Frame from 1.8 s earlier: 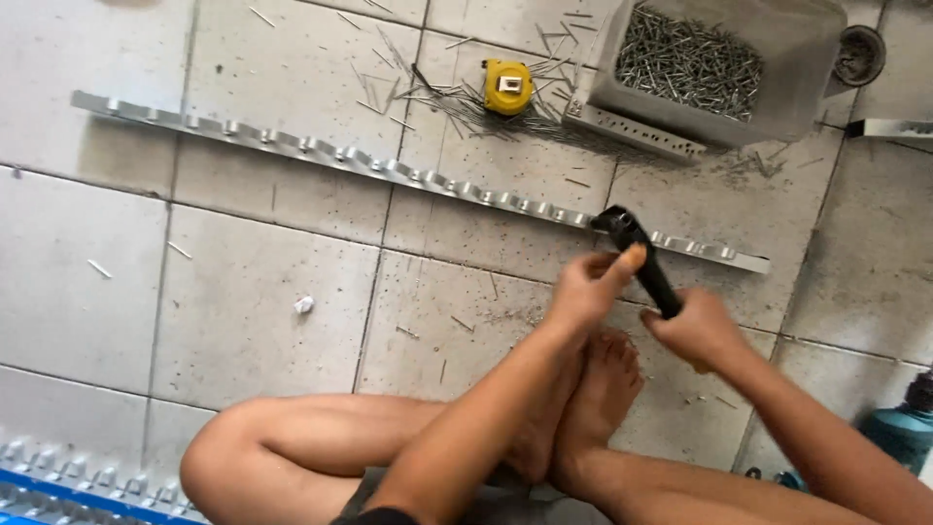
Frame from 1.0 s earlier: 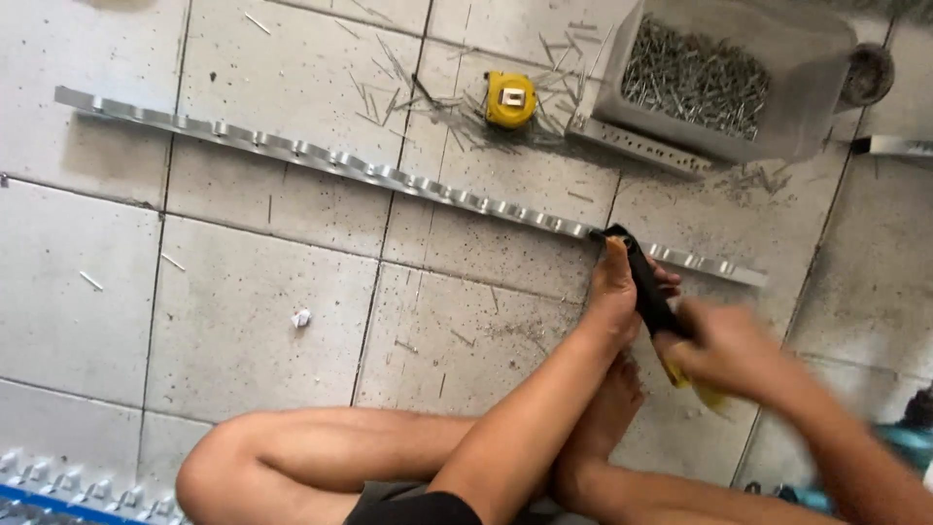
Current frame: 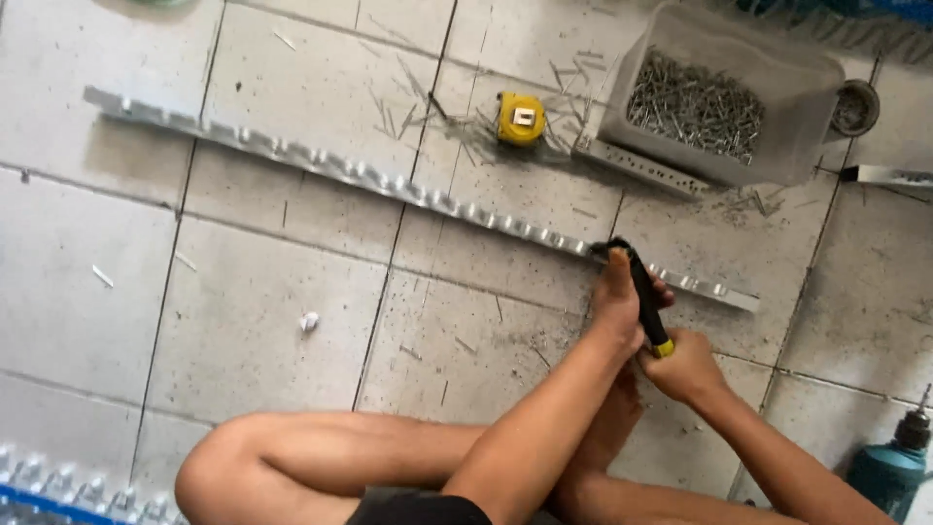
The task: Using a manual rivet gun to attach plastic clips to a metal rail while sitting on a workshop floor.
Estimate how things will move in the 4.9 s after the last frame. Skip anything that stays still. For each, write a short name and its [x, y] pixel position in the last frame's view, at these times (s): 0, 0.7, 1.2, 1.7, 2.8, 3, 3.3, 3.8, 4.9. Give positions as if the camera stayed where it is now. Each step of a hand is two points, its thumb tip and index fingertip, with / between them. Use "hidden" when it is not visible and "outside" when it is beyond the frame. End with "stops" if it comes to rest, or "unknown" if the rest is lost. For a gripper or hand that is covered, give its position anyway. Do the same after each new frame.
black rivet gun with yellow handles: [647, 303] [599, 278] [632, 320] [655, 321] [611, 301] [615, 298] [618, 289] [636, 289] [624, 289]
long metal rail with clips: [426, 198] [426, 198] [426, 198] [426, 198] [396, 203] [398, 203] [400, 202] [397, 206] [409, 194]
left hand: [607, 243]/[648, 277] [598, 290]/[571, 251] [644, 345]/[622, 310] [647, 333]/[624, 315] [534, 268]/[529, 244] [538, 274]/[530, 240] [534, 273]/[530, 240] [539, 272]/[533, 231] [581, 225]/[612, 257]
right hand: [638, 357]/[654, 366] [717, 117]/[703, 101] [664, 98]/[661, 87] [637, 281]/[635, 267] [610, 360]/[624, 359] [611, 359]/[624, 356] [620, 357]/[633, 354] [641, 345]/[651, 343] [648, 366]/[660, 346]

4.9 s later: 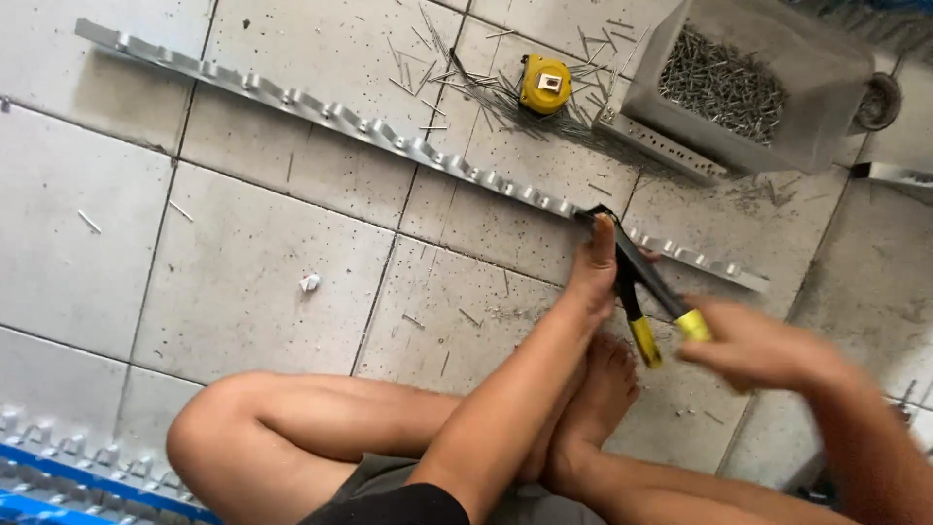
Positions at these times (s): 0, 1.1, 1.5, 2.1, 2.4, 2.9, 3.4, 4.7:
black rivet gun with yellow handles: [641, 277] [650, 284] [647, 278] [587, 291] [611, 328] [658, 332] [654, 337] [623, 250]
long metal rail with clips: [430, 156] [430, 156] [430, 156] [515, 183] [607, 158] [607, 158] [607, 158] [462, 158]
left hand: [605, 211]/[630, 245] [605, 213]/[640, 237] [624, 209]/[650, 238] [599, 305]/[569, 266] [611, 344]/[587, 307] [665, 354]/[638, 316] [654, 373]/[624, 324] [546, 193]/[539, 157]
right hand: [662, 352]/[671, 335] [648, 346]/[661, 339] [638, 329]/[655, 336] [659, 271]/[663, 228] [704, 192]/[712, 178] [702, 100]/[695, 86] [652, 283]/[633, 243] [646, 279]/[635, 308]

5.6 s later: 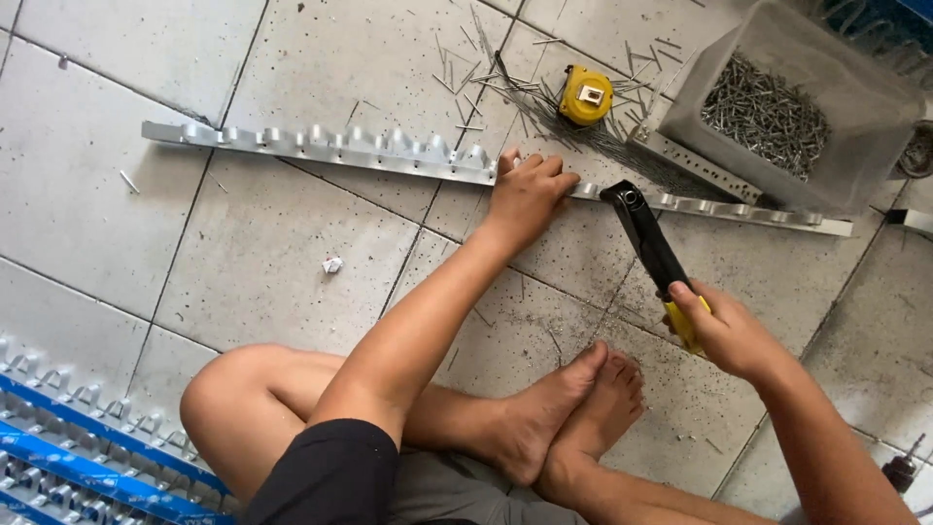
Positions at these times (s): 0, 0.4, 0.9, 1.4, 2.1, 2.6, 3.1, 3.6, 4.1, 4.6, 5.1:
black rivet gun with yellow handles: [657, 258] [651, 259] [650, 264] [655, 277] [651, 285] [665, 283] [688, 283] [625, 312] [664, 354] [692, 377] [683, 370]
long metal rail with clips: [493, 174] [490, 169] [498, 170] [568, 187] stops
left hand: [571, 188]/[574, 177] [565, 188]/[573, 182] [570, 183]/[582, 179] [635, 214]/[659, 246] [629, 209]/[658, 243] [633, 207]/[668, 244] [693, 259]/[674, 245] [625, 320]/[605, 289] [672, 383]/[653, 339] [681, 405]/[664, 355] [662, 405]/[657, 356]
right hand: [678, 286]/[671, 319] [650, 289]/[645, 311] [647, 286]/[647, 318] [664, 353]/[675, 358] [637, 347]/[655, 341] [650, 348]/[666, 346] [703, 369]/[711, 364] [789, 146]/[776, 130] [818, 123]/[818, 95] [699, 310]/[686, 300] [697, 311]/[680, 305]

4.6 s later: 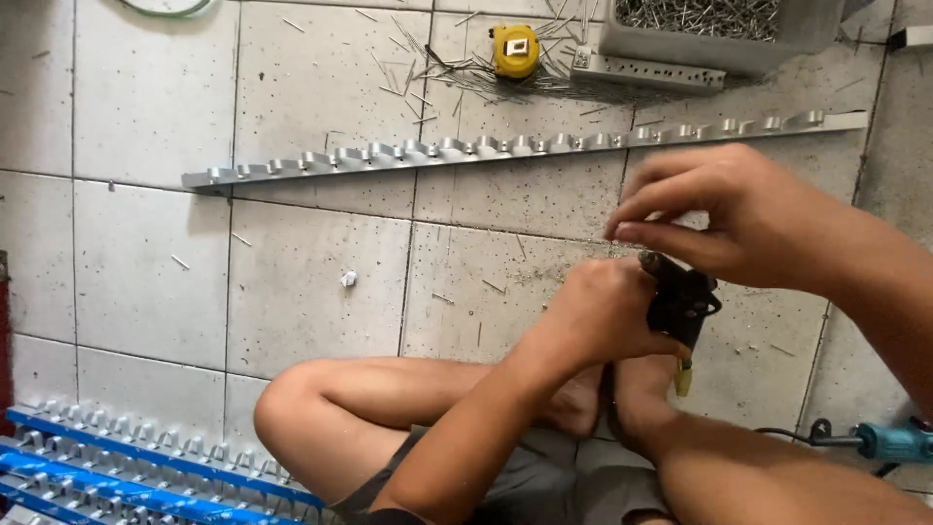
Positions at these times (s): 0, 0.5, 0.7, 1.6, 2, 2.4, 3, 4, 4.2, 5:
black rivet gun with yellow handles: [678, 314] [674, 310] [674, 305] [652, 256] [620, 224] [615, 228] [613, 226] [632, 229] [626, 228] [636, 192]
long metal rail with clips: [518, 147] [518, 147] [518, 147] [518, 147] [518, 147] [502, 174] [528, 182] stops
small silver rivet: hidden [646, 246] [649, 238] [621, 205] hidden hidden hidden hidden hidden hidden
left hand: [672, 344]/[647, 298] [661, 349]/[646, 302] [659, 343]/[644, 299] [660, 280]/[658, 247] [584, 170]/[596, 200] [538, 212]/[521, 170] [566, 165]/[594, 181] [571, 162]/[613, 187] [568, 170]/[610, 189] [628, 207]/[593, 169]
right hand: [631, 241]/[619, 234] [647, 245]/[632, 243] [643, 230]/[635, 239] [681, 246]/[652, 200] [636, 300]/[617, 272] [624, 277]/[624, 269] [625, 275]/[635, 273] [633, 290]/[648, 277] [671, 298]/[669, 275] [710, 255]/[730, 284]

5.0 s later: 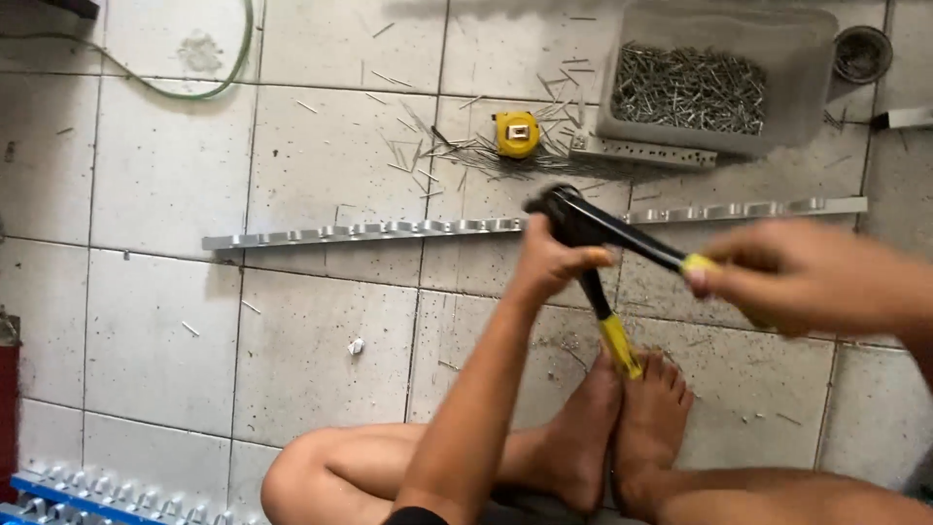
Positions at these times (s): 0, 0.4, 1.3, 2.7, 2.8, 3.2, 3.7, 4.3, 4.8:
black rivet gun with yellow handles: [620, 241] [556, 278] [690, 322] [622, 265] [622, 264] [632, 264] [633, 282] [611, 282] [661, 275]
long metal rail with clips: [528, 225] [528, 225] [528, 225] [528, 225] [528, 225] [528, 225] [564, 216] [542, 253] [581, 242]
left hand: [614, 255]/[580, 220] [558, 286]/[533, 254] [668, 339]/[652, 297] [586, 199]/[617, 223] [587, 198]/[617, 221] [595, 191]/[628, 219] [564, 224]/[606, 236] [462, 416]/[447, 387] [429, 439]/[450, 422]
right hand: [692, 297]/[715, 324] [655, 99]/[653, 86] [659, 239]/[627, 210] [637, 329]/[640, 313] [635, 326]/[639, 313] [620, 322]/[639, 318] [667, 330]/[690, 325] [651, 348]/[654, 320] [677, 335]/[686, 313]

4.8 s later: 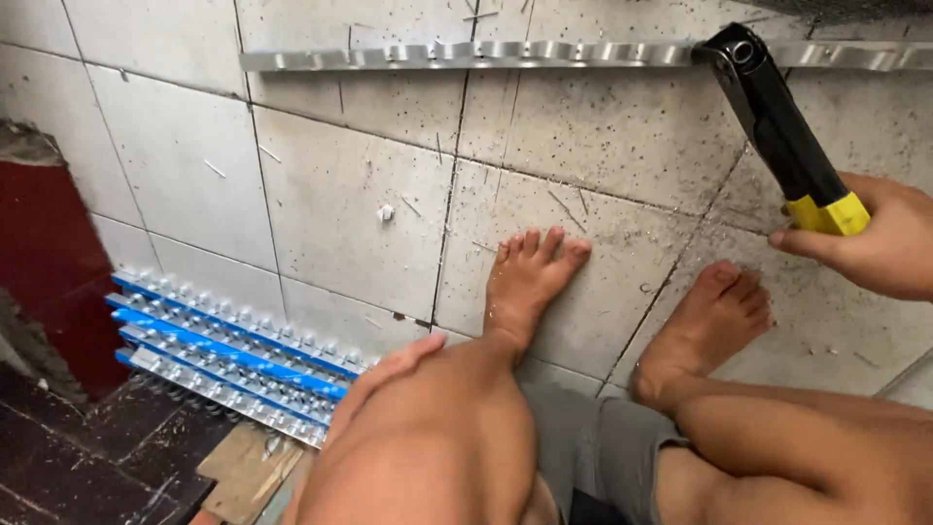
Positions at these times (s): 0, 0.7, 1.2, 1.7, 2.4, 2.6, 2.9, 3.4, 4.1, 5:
black rivet gun with yellow handles: [792, 146] [742, 126] [736, 111] [728, 162] [728, 123] [728, 121] [756, 150] [692, 212] [700, 245] [704, 254]
long metal rail with clips: [671, 55] [635, 61] [648, 42] [654, 59] [670, 21] [661, 24] [657, 53] stops
left hand: [435, 364]/[462, 337] [543, 261]/[544, 241] [538, 231]/[521, 167] [638, 53]/[725, 91] [642, 47]/[716, 79] [650, 33]/[717, 74] [745, 83]/[765, 96] [674, 274]/[678, 204] [662, 302]/[655, 234] [657, 265]/[666, 233]
right hand: [780, 240]/[805, 208] [770, 226]/[786, 203] [760, 217]/[776, 195] [743, 265]/[788, 213] [730, 253]/[749, 227] [727, 227]/[750, 194] [748, 249]/[770, 244] outside outside [758, 139]/[763, 156]

